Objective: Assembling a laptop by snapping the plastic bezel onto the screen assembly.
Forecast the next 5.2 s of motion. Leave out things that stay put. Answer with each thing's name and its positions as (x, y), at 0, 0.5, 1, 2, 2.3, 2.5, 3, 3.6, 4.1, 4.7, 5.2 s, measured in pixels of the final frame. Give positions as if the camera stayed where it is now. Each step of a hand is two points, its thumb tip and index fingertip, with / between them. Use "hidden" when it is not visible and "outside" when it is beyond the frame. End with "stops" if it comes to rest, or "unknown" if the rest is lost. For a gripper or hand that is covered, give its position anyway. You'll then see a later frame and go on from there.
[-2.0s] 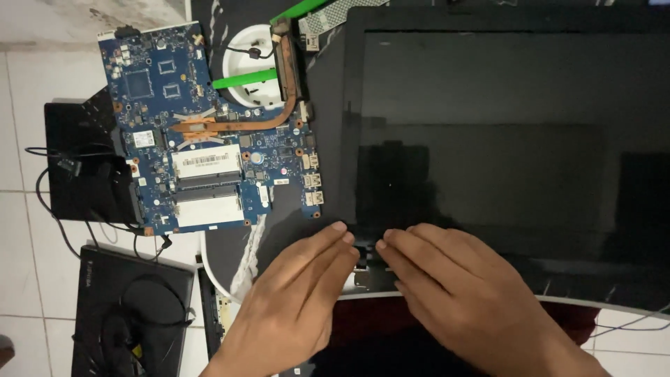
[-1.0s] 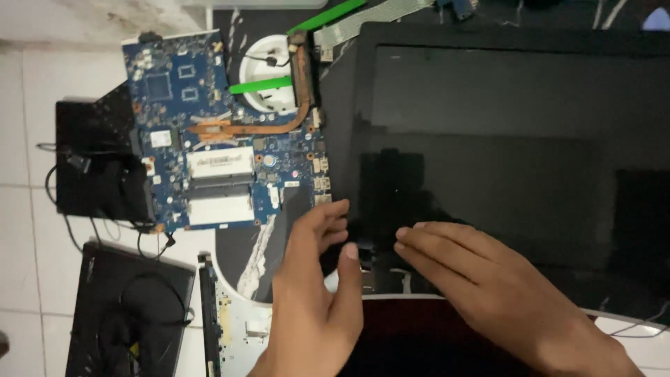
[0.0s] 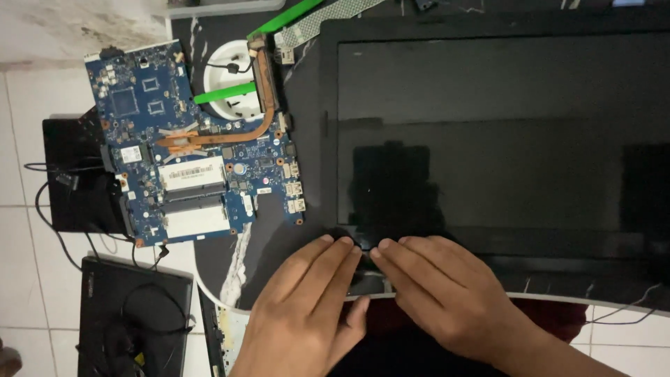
left hand: (362, 305)/(356, 257) (358, 305)/(359, 251) (368, 303)/(372, 260) (409, 307)/(400, 259) (414, 295)/(424, 255) (419, 291)/(430, 254) (471, 260)/(473, 232) (539, 266)/(538, 218) (542, 265)/(539, 226) (531, 257)/(547, 240) (535, 257)/(562, 229)
right hand: (392, 280)/(377, 257) (386, 285)/(370, 242) (441, 299)/(427, 261) (453, 294)/(444, 258) (512, 294)/(493, 257) (507, 283)/(497, 257) (591, 267)/(593, 229) (591, 260)/(581, 226) (586, 261)/(585, 234) (596, 274)/(584, 251) (611, 294)/(597, 254)

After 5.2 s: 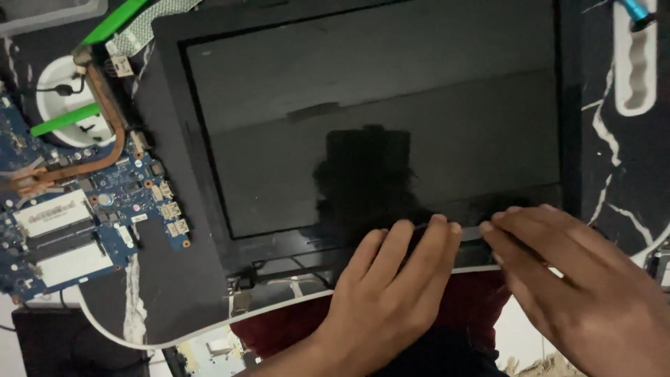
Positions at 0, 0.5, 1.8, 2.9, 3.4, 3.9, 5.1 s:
left hand: (431, 256)/(451, 226) (435, 245)/(455, 220) (479, 238)/(484, 198) (479, 235)/(486, 215) (483, 238)/(496, 240) (507, 208)/(504, 215) (513, 248)/(532, 230)
right hand: (514, 278)/(498, 240) (512, 275)/(496, 236) (537, 239)/(526, 199) (536, 239)/(521, 212) (584, 209)/(593, 184) (568, 212)/(611, 190) (608, 215)/(610, 196)

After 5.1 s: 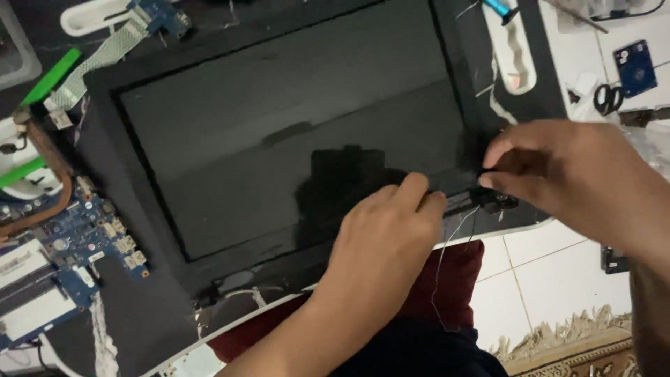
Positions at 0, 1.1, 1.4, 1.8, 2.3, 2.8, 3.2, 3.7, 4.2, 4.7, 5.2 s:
left hand: (419, 222)/(430, 204) (375, 233)/(387, 225) (361, 228)/(373, 232) (371, 231)/(381, 232) (366, 236)/(378, 207) (371, 236)/(375, 198) (373, 225)/(375, 195) (391, 250)/(382, 203) (382, 247)/(380, 205) (383, 244)/(381, 203) (389, 240)/(376, 207)
right hand: (498, 187)/(495, 171) (447, 215)/(428, 201) (438, 206)/(434, 202) (442, 220)/(430, 204) (431, 222)/(422, 196) (435, 224)/(416, 187) (432, 221)/(415, 186) (438, 243)/(418, 197) (434, 241)/(417, 202) (435, 242)/(418, 201) (432, 219)/(417, 202)

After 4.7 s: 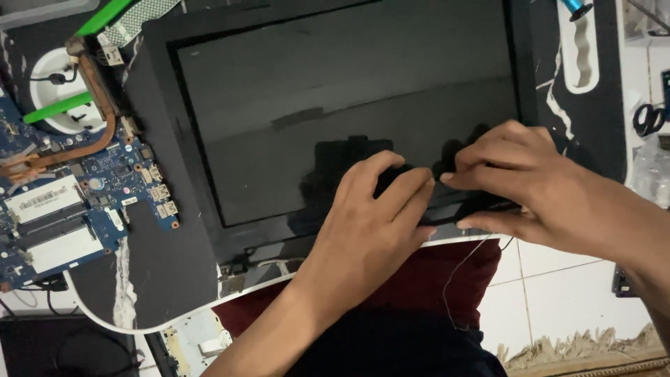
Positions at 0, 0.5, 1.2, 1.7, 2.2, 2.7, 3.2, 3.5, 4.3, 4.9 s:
left hand: (426, 227)/(433, 185) (433, 223)/(424, 188) (425, 209)/(424, 165) (420, 204)/(419, 163) (433, 198)/(443, 141) (437, 193)/(448, 132) (445, 203)/(451, 195) (448, 227)/(446, 209) (416, 239)/(433, 196) (332, 274)/(329, 233)
right hand: (473, 234)/(460, 190) (474, 210)/(460, 190) (461, 211)/(459, 172) (469, 204)/(465, 169) (488, 200)/(480, 157) (485, 201)/(486, 160) (521, 203)/(519, 186) (517, 214)/(510, 199) (602, 143)/(610, 130) outside

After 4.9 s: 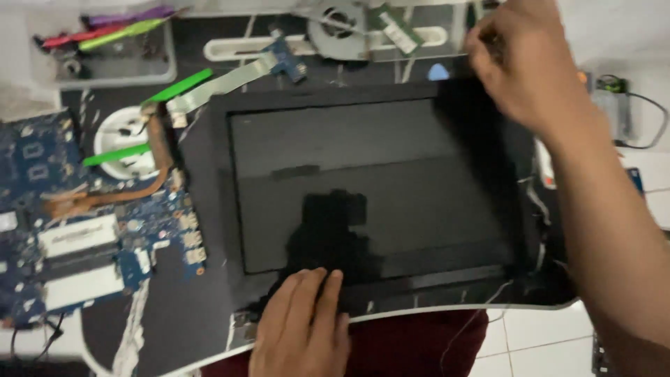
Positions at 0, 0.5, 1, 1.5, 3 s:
black laptop screen assembly with bezel: (372, 186) (372, 186) (372, 186) (372, 186) (393, 186)
left hand: (337, 322)/(338, 280) (295, 326)/(298, 292) (294, 302)/(286, 266) (268, 299)/(263, 265) (224, 282)/(215, 254)
right hand: (478, 46)/(479, 44) (435, 270)/(416, 254) (387, 269)/(382, 262) (412, 260)/(414, 224) (549, 216)/(526, 203)

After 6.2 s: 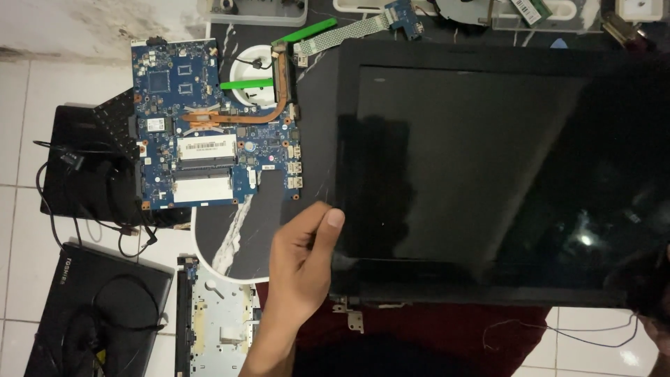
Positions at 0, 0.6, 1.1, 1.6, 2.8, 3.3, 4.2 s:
black laptop screen assembly with bezel: (508, 173) (501, 189) (476, 220) (468, 213) (471, 194) (476, 198) (475, 203)
left hand: (337, 215)/(332, 249) (331, 200)/(328, 224) (320, 202)/(312, 186) (327, 224)/(318, 196) (443, 144)/(452, 100) (413, 123)/(411, 83) (409, 109)/(411, 115)

